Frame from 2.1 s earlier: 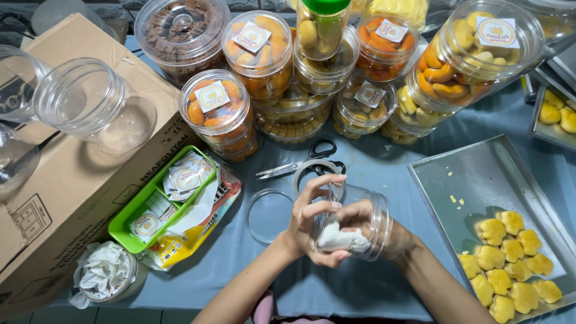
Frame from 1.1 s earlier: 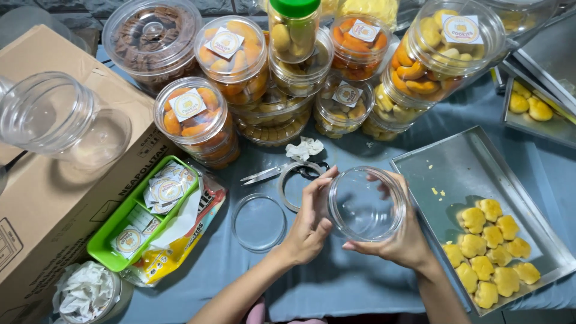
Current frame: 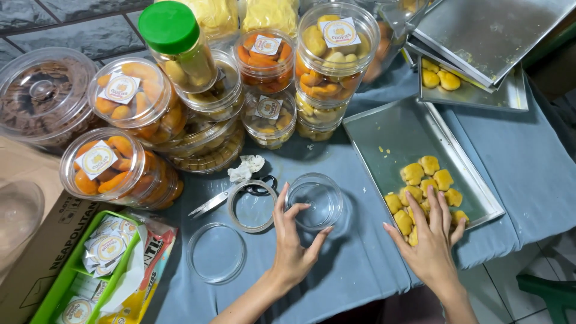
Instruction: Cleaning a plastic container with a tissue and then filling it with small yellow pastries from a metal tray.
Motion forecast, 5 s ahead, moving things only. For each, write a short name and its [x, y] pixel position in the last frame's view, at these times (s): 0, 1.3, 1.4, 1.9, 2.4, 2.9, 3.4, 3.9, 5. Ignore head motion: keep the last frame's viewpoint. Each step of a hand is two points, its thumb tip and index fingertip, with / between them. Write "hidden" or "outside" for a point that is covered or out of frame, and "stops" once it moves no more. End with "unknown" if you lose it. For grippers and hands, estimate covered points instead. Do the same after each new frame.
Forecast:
clear round plastic container: [314, 202] [320, 203] [317, 204] [313, 198] [315, 198] [324, 207] stops
rectangular metal tray: [420, 169] [410, 150] stops
small yellow pastry: [393, 202] [318, 191] [307, 195] [297, 192] [292, 192] [281, 198] stops
small yellow pastry: [412, 174] [412, 174] [412, 174] [412, 174] [412, 174] [394, 155] [387, 149] [317, 218] [302, 216]
right hand: [387, 230]/[405, 194] [325, 200]/[326, 191] [315, 205]/[313, 201] [314, 199]/[311, 202] [316, 198]/[313, 199] [401, 150]/[395, 144] [381, 149]/[389, 139] [315, 225]/[307, 213] [325, 214]/[329, 227]

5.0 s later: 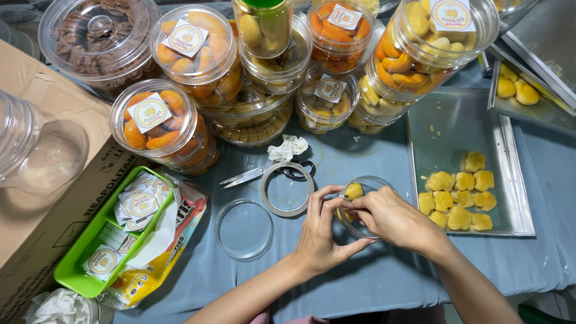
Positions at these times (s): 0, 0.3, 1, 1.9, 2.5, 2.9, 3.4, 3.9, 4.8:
small yellow pastry: [346, 212] [346, 208] [344, 199] stops
small yellow pastry: [440, 182] [440, 182] [440, 179] [358, 188] [350, 192] [348, 190] [353, 183] stops
small yellow pastry: [426, 202] [426, 202] [426, 202] [426, 202] [426, 202] [426, 202] [424, 204] [430, 182] [354, 213]
left hand: [374, 240]/[347, 201] [373, 241]/[345, 201] [370, 237]/[345, 204] [332, 212]/[334, 178] [334, 212]/[336, 179] [335, 212]/[337, 179] [348, 211]/[337, 179] [339, 206]/[337, 176] [341, 206]/[338, 176]
right hand: [362, 213]/[364, 226] [358, 212]/[351, 223] [434, 190]/[444, 166] [357, 214]/[360, 224] [364, 215]/[354, 214] [352, 211]/[351, 212] [424, 220]/[419, 193] [428, 193]/[423, 177] [357, 216]/[356, 214]

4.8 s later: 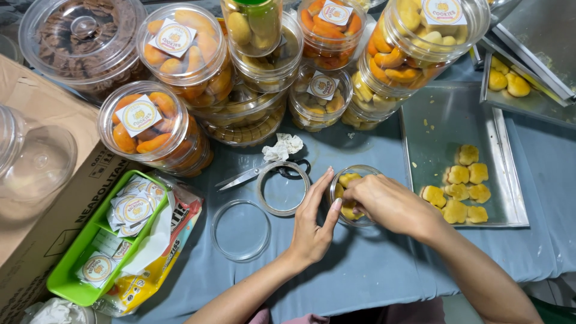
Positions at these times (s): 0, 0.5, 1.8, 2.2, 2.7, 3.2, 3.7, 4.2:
small yellow pastry: [433, 195] [433, 195] [354, 209] [353, 207] [344, 205] [344, 205] hidden hidden
small yellow pastry: [432, 213] [432, 213] hidden hidden [428, 214] [424, 188] [356, 204] [352, 210]
left hand: [338, 202]/[334, 172] [356, 215]/[332, 174] [345, 205]/[329, 178] [344, 205]/[329, 177] [333, 200]/[321, 172] [329, 199]/[327, 171] [342, 205]/[329, 172] [341, 205]/[330, 171]
right hand: [354, 212]/[353, 209] [420, 180]/[411, 171] [348, 205]/[349, 203] [353, 203]/[347, 200] [434, 218]/[424, 198] [425, 199]/[421, 185] [359, 212]/[372, 206] [354, 210]/[360, 207]

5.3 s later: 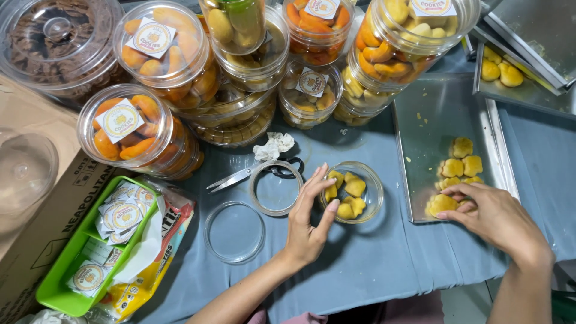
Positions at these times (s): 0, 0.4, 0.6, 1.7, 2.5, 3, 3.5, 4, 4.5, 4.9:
small yellow pastry: [441, 206] [439, 198] [405, 181] [345, 210] [345, 209] hidden hidden hidden hidden hidden
small yellow pastry: [449, 184] [449, 184] [449, 184] [449, 184] [447, 185] [446, 186] [423, 191] [414, 183] stops
small yellow pastry: [472, 165] [472, 165] [472, 165] [472, 165] [472, 165] [472, 165] [472, 165] [456, 166] [441, 167] [437, 171]
left hand: [335, 203]/[334, 182] [343, 213]/[323, 183] [324, 199]/[325, 172] [324, 199]/[327, 172] [345, 213]/[321, 179] [343, 214]/[317, 182] [342, 213]/[312, 176] [323, 200]/[322, 172] stops
right hand: [441, 221]/[442, 195] [431, 207]/[431, 195] [411, 190]/[402, 173] [348, 206]/[351, 206] [388, 174]/[382, 168] [447, 198]/[449, 182] [415, 202]/[420, 188] [444, 175]/[433, 160] [456, 172]/[446, 157] [426, 183]/[432, 166]

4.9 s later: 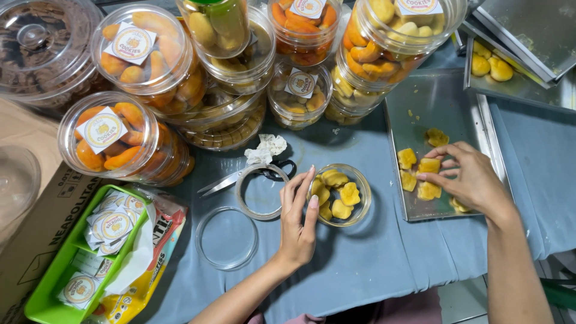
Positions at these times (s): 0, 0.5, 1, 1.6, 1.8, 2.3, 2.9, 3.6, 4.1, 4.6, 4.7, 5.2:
small yellow pastry: [408, 180] [408, 180] [408, 180] [408, 180] [408, 180] [408, 180] [408, 180] [408, 180] [408, 186] [381, 186] [349, 196] [338, 202]
small yellow pastry: [429, 167] [355, 195] [333, 208] [332, 211] [332, 211] [332, 211] hidden hidden hidden hidden hidden hidden
small yellow pastry: [428, 190] [428, 190] [428, 190] [428, 190] [421, 189] [419, 194] [324, 204] [333, 209] hidden hidden hidden hidden
left hand: [312, 200]/[312, 171] [300, 206]/[306, 167] [298, 203]/[308, 167] [316, 200]/[312, 173] [315, 199]/[312, 177] [310, 199]/[313, 178] [300, 200]/[314, 179] [332, 213]/[307, 181] [329, 211]/[309, 179] [312, 196]/[309, 174] stops
right hand: [418, 179]/[425, 162] [358, 206]/[353, 191] [329, 208]/[329, 212] [405, 168]/[396, 158] [413, 199]/[417, 179] [418, 201]/[413, 192] [323, 197]/[322, 195] [414, 170]/[425, 168] [403, 196]/[410, 174] [389, 194]/[381, 178] [357, 199]/[351, 193] [337, 196]/[336, 199]

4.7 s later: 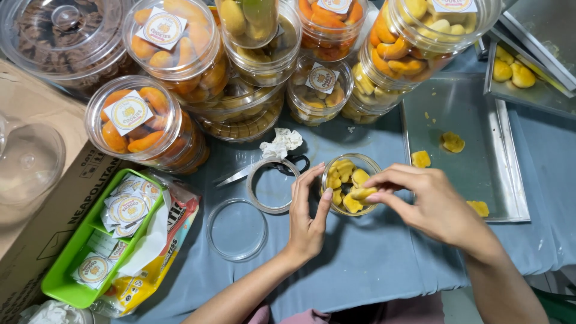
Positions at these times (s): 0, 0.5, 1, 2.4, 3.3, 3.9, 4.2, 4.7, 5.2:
small yellow pastry: [364, 193] [350, 199] [355, 199] hidden hidden hidden hidden hidden hidden
small yellow pastry: [420, 159] [420, 159] hidden [339, 204] [334, 201] [340, 207] [340, 207] hidden hidden
small yellow pastry: [452, 142] [452, 142] [452, 142] [452, 142] [452, 142] [451, 141] [446, 149] [398, 164] [340, 207]
left hand: [327, 191]/[324, 170] [328, 193]/[324, 171] [350, 207]/[323, 171] [319, 194]/[324, 166] [321, 194]/[324, 166] [319, 193]/[321, 171] [358, 220]/[323, 167] [322, 195]/[319, 162] [323, 195]/[320, 161]
right hand: [371, 196]/[365, 191] [349, 194]/[347, 196] [409, 159]/[405, 152] [340, 203]/[339, 200] [339, 201]/[334, 195] [452, 152]/[450, 133] [434, 153]/[443, 140] [399, 182]/[392, 152] [338, 206]/[341, 206]

